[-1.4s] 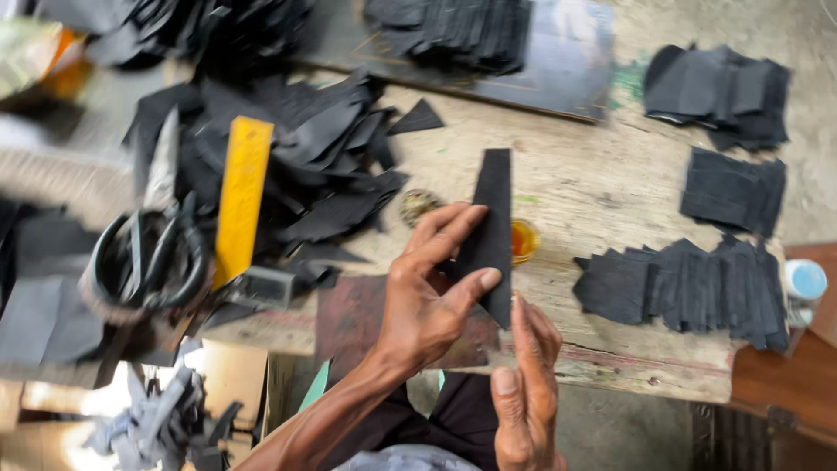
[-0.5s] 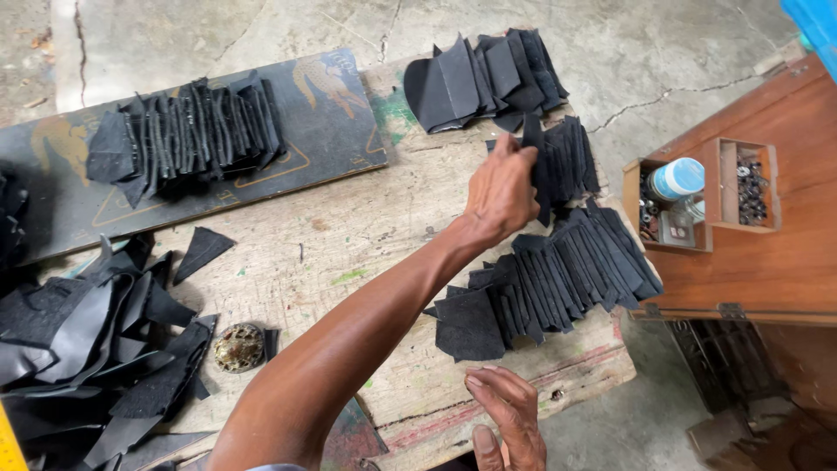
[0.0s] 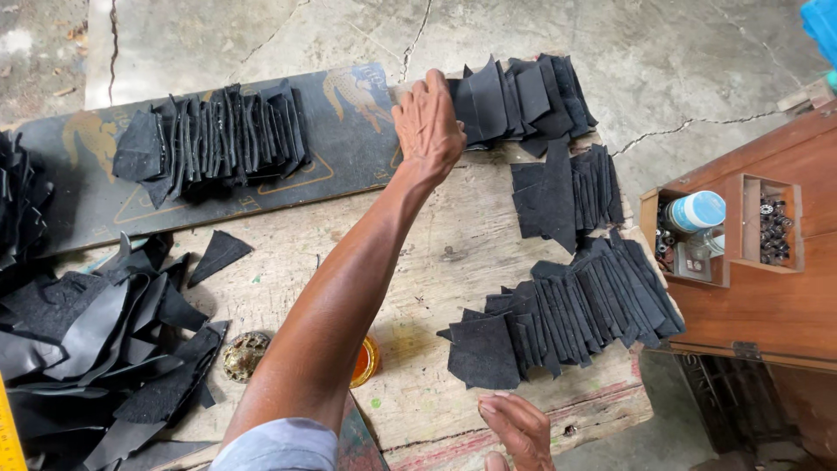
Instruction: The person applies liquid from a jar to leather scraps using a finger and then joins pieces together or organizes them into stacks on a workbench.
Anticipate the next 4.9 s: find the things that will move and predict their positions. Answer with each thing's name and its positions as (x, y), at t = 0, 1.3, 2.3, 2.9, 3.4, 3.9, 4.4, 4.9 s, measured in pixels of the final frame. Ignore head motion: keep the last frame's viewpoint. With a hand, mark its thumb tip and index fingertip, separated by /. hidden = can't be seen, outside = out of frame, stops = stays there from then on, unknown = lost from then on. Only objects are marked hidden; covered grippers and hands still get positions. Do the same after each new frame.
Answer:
wide black leather piece with rounded end: (456, 110) outside outside outside outside outside outside outside
left hand: (457, 125)/(439, 93) outside outside outside outside outside outside outside
right hand: (493, 444)/(487, 406) (356, 414)/(322, 410) outside outside outside outside outside outside

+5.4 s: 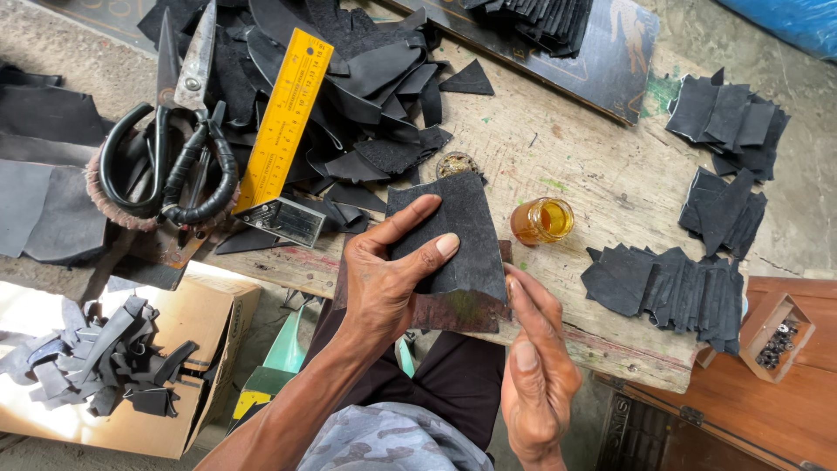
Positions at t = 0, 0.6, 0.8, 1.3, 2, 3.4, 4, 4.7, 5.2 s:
wide black leather piece with rounded end: (451, 238) (466, 257) (469, 259) (466, 258) (463, 249) (490, 273) (744, 142) (720, 198) (718, 197)
left hand: (450, 247)/(438, 200) (470, 265)/(461, 219) (472, 269)/(462, 222) (470, 267)/(462, 221) (469, 260)/(458, 214) (484, 285)/(500, 257) (722, 153)/(780, 112) (719, 207)/(735, 182) (698, 155)/(700, 160)
right hand: (526, 345)/(511, 288) (545, 318)/(522, 262) (545, 320)/(525, 266) (566, 332)/(540, 264) (567, 328)/(525, 264) (587, 310)/(534, 257) (792, 350)/(763, 308) (773, 268)/(823, 247) (727, 230)/(810, 200)

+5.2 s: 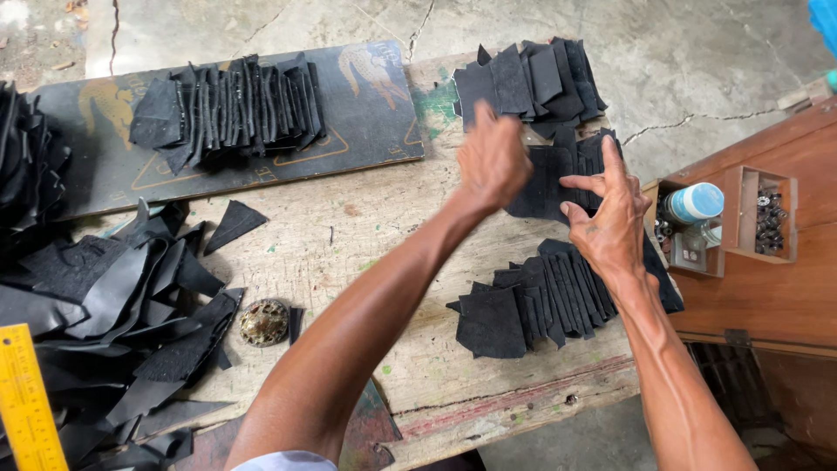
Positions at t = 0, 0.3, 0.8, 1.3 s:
small black leather strip: hidden hidden (489, 76) (274, 178)
left hand: (499, 147)/(508, 147) (516, 92)/(491, 98) (510, 93)/(489, 71) (295, 214)/(276, 167)
right hand: (566, 207)/(613, 139) (564, 209)/(615, 139) (566, 213)/(599, 141) (421, 327)/(391, 314)

